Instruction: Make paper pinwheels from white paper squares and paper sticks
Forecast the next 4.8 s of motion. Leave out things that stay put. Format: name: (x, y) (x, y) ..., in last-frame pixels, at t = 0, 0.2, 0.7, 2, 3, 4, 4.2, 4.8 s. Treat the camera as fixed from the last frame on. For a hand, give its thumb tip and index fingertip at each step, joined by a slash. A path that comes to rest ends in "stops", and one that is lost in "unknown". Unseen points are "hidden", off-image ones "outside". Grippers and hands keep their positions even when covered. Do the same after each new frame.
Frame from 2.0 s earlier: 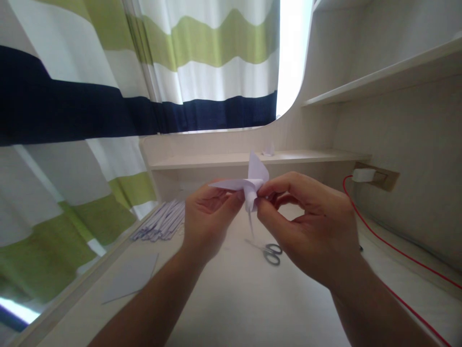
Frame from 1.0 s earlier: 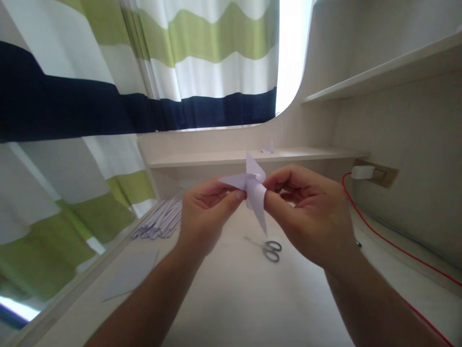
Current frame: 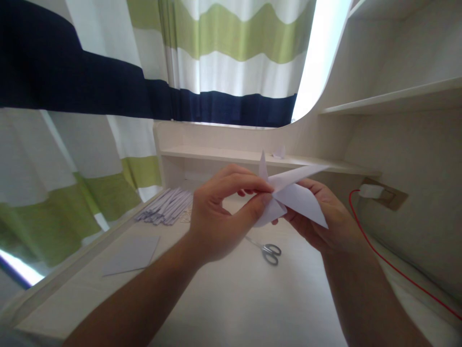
white paper pinwheel: (282, 194) (280, 192) (281, 193) (280, 192) (265, 192) stops
left hand: (271, 196)/(279, 191) (269, 192)/(278, 189) (269, 192)/(278, 188) (267, 196)/(270, 190) (256, 189)/(255, 188) (257, 189)/(258, 191) stops
right hand: (286, 195)/(279, 194) (282, 193)/(276, 193) (280, 195)/(277, 192) (282, 192)/(278, 196) (260, 197)/(266, 195) (259, 192)/(263, 191) stops

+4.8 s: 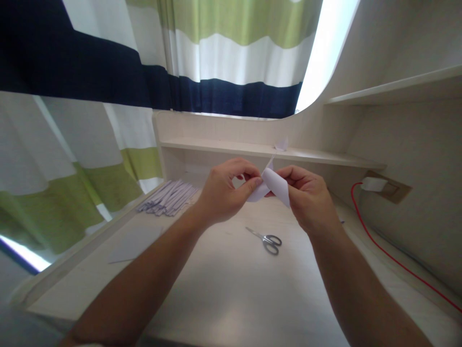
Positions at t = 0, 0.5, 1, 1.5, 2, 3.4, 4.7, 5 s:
left hand: (261, 180)/(262, 182) (260, 176)/(260, 180) (265, 177)/(265, 180) (263, 178)/(269, 180) (261, 177)/(267, 178) (263, 179)/(269, 179) (262, 179)/(270, 178) (262, 176)/(269, 175)
right hand: (264, 181)/(269, 180) (268, 183)/(269, 180) (276, 177)/(272, 185) (277, 178)/(278, 192) (273, 179)/(273, 186) (275, 175)/(270, 188) (269, 176)/(270, 188) (271, 179)/(272, 182)

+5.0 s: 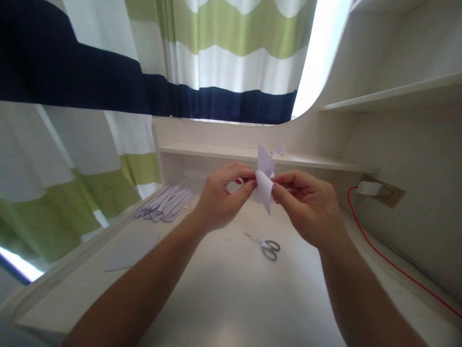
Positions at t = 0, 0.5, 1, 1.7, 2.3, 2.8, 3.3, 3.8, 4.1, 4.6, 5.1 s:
white paper pinwheel: (264, 179) (265, 178) (265, 182) (262, 183) (266, 189) (266, 192) (274, 188) (281, 185) (277, 187) (275, 185) (270, 188)
small wooden toothpick: hidden hidden hidden hidden hidden hidden hidden (263, 186) (264, 188) (260, 186) (272, 197)
left hand: (259, 183)/(265, 181) (261, 185)/(268, 186) (265, 189)/(270, 186) (258, 191)/(255, 187) (264, 196)/(258, 192) (262, 194)/(259, 193) (258, 191)/(256, 188) (261, 189)/(260, 187) (260, 189)/(260, 189) (257, 189)/(255, 189) (260, 195)/(266, 195)
right hand: (267, 185)/(268, 188) (267, 189)/(266, 191) (265, 189)/(263, 193) (267, 183)/(264, 186) (261, 194)/(259, 191) (263, 195)/(260, 193) (272, 189)/(268, 187) (284, 188)/(275, 187) (284, 191)/(276, 186) (277, 192)/(275, 183) (272, 198)/(270, 188)

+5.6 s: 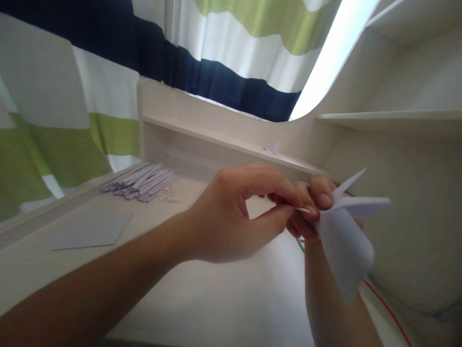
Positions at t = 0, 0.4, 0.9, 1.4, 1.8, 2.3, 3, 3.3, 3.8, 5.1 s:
white paper pinwheel: (345, 228) (284, 213) (256, 205) (218, 266) (218, 266) (225, 270) (227, 265) (231, 276) (231, 269) (230, 246)
small wooden toothpick: (302, 210) (320, 236) (240, 174) (217, 247) (228, 244) (243, 261) (242, 261) (241, 261) (240, 260) (243, 243)
left hand: (290, 205)/(307, 212) (308, 229)/(333, 255) (239, 179)/(239, 178) (218, 233)/(221, 235) (224, 244)/(226, 248) (221, 279)/(229, 280) (231, 288)/(230, 287) (235, 293)/(236, 299) (224, 269)/(229, 267) (229, 244)/(229, 249)

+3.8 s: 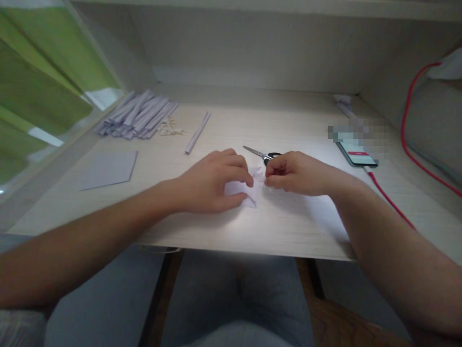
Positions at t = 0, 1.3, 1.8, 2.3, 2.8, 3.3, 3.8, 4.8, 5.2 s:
white paper pinwheel: (246, 190) (238, 162) (230, 165) (229, 155) (232, 160) (232, 159) (231, 161) (228, 176) (222, 169)
small wooden toothpick: (263, 181) (264, 161) (261, 158) (239, 145) (251, 153) (245, 161) (243, 163) (243, 167) (241, 166)
left hand: (242, 191)/(248, 188) (244, 164)/(245, 170) (247, 179)/(247, 183) (239, 177)/(240, 180) (236, 157)/(240, 163) (236, 162)/(240, 166) (239, 165)/(238, 172) (227, 162)/(232, 156) (226, 153)/(232, 155)
right hand: (268, 183)/(272, 187) (267, 164)/(270, 171) (262, 156)/(267, 166) (243, 143)/(247, 152) (253, 154)/(257, 163) (248, 163)/(254, 173) (245, 163)/(252, 176) (243, 168)/(247, 177) (240, 167)/(244, 175)

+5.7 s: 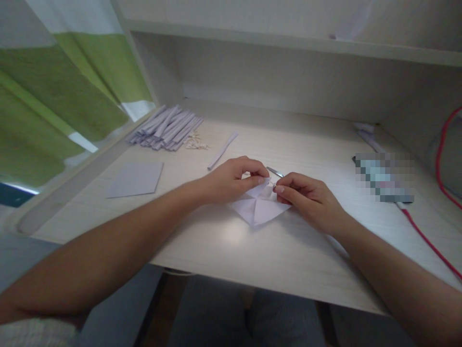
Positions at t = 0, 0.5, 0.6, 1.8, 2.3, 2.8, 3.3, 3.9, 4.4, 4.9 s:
white paper pinwheel: (257, 202) (257, 204) (256, 205) (254, 210) (253, 212) (252, 211) (270, 174) (277, 154) (270, 170) (267, 185)
left hand: (263, 179)/(267, 184) (265, 182)/(267, 187) (264, 183)/(267, 189) (266, 191)/(265, 196) (265, 193)/(264, 199) (268, 191)/(267, 183) (252, 129)/(244, 141) (255, 158)/(255, 162) (253, 162)/(254, 164) (262, 171)/(263, 174)
right hand: (275, 189)/(276, 197) (276, 189)/(275, 197) (275, 191)/(275, 198) (274, 197)/(272, 202) (273, 200)/(270, 204) (273, 197)/(273, 204) (296, 167)/(294, 174) (299, 166)/(295, 173) (288, 177)/(285, 182) (281, 186)/(280, 193)

